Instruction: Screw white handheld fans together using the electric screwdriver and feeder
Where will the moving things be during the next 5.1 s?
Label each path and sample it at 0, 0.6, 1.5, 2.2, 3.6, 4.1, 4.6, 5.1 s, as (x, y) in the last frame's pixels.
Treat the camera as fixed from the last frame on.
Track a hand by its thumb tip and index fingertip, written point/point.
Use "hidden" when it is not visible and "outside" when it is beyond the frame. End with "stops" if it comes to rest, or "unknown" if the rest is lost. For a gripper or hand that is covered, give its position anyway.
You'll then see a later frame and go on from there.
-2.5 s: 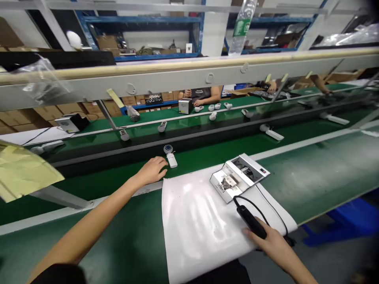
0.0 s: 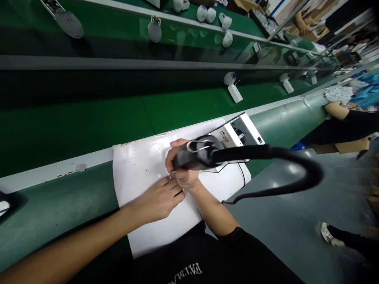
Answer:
black electric screwdriver: (194, 156) (264, 160) (219, 151) hidden (248, 172) (257, 177) (328, 160) (280, 162)
white handheld fan: (172, 172) (174, 167) (175, 166) (179, 172) (63, 117) (55, 114) outside outside
white handheld fan: (233, 88) (233, 88) (233, 88) (233, 88) (233, 88) (233, 88) (154, 89) (179, 157)
left hand: (176, 198)/(179, 198) (179, 196)/(178, 197) (180, 197)/(178, 197) (185, 205)/(184, 194) (118, 133)/(118, 130) (35, 138)/(69, 135) (167, 115)/(167, 113) (179, 184)/(182, 185)
right hand: (182, 179)/(176, 144) (258, 175)/(234, 143) (207, 161)/(199, 148) unknown

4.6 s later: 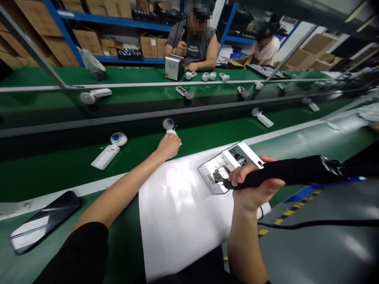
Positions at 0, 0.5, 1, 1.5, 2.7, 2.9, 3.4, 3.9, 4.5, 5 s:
black electric screwdriver: (284, 172) (249, 174) (219, 165) (209, 164) (223, 165) (222, 169) (272, 180) (258, 194) (281, 214) (274, 179)
white handheld fan: (171, 131) (188, 175) (187, 178) (188, 176) (187, 178) (188, 178) (168, 148) (97, 160) stops
white handheld fan: (262, 118) (262, 118) (262, 118) (262, 118) (262, 118) (262, 118) (262, 118) (262, 118) (211, 123) (191, 173)
left hand: (181, 145)/(181, 144) (191, 204)/(193, 206) (192, 209)/(195, 210) (192, 211)/(193, 213) (192, 210)/(193, 212) (196, 214)/(193, 212) (154, 159)/(159, 159) (188, 150)/(196, 145) (221, 134)/(220, 132) (193, 208)/(191, 209)
right hand: (280, 179)/(258, 159) (244, 182)/(231, 162) (211, 172)/(207, 159) (196, 169)/(196, 160) (213, 169)/(211, 164) (208, 172)/(208, 166) (259, 181)/(254, 166) (251, 206)/(233, 178) (282, 227)/(260, 195) (274, 189)/(250, 168)

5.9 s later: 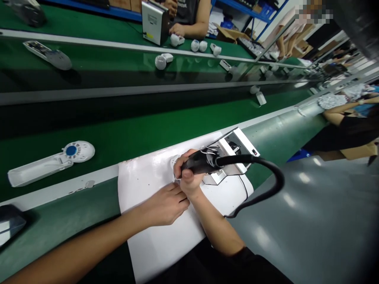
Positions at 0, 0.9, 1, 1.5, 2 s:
black electric screwdriver: (200, 162) (237, 167) (231, 165) (217, 160) (288, 176)
white handheld fan: (177, 171) (177, 174) (177, 174) (179, 173) (150, 137)
left hand: (185, 208)/(184, 207) (186, 208)/(181, 207) (185, 207)/(182, 207) (185, 206)/(181, 207) (154, 159)/(156, 156)
right hand: (181, 169)/(183, 156) (226, 176)/(215, 159) (220, 170)/(211, 156) (204, 166)/(201, 157) (275, 180)/(260, 159)

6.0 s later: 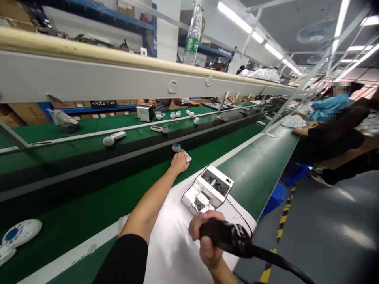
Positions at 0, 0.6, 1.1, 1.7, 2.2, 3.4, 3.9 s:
black electric screwdriver: (224, 236) (237, 226) (195, 207) (184, 209) (216, 208) (196, 199) (195, 205)
white handheld fan: (182, 153) (160, 207) (162, 221) stops
left hand: (193, 162)/(191, 156) (176, 247)/(180, 245) (190, 266)/(188, 265) (189, 267)/(190, 266) (190, 268)/(186, 269) stops
right hand: (204, 236)/(203, 217) (230, 226)/(219, 210) (185, 215)/(183, 203) (166, 221)/(169, 207) (203, 213)/(201, 194) (184, 207)/(186, 200) (179, 212)/(183, 203)

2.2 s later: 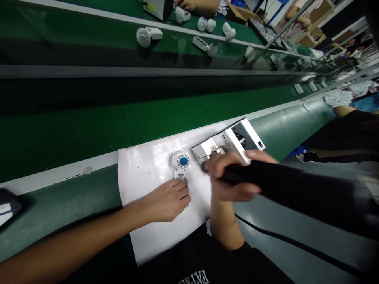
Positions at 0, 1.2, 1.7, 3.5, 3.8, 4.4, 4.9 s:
black electric screwdriver: (293, 187) (234, 158) (230, 165) (214, 157) (299, 166) (267, 183) (239, 180)
white handheld fan: (181, 170) (181, 171) (181, 171) (179, 170) (160, 129) (175, 170) (179, 174)
left hand: (187, 203)/(183, 202) (188, 203)/(183, 201) (187, 203)/(183, 201) (188, 205)/(184, 197) (156, 150)/(157, 149) (184, 200)/(178, 191) (186, 208)/(181, 198)
right hand: (260, 185)/(252, 154) (214, 163)/(211, 153) (205, 167)/(207, 156) (191, 158)/(202, 151) (255, 146)/(259, 146) (220, 172)/(232, 168) (201, 173)/(211, 170)

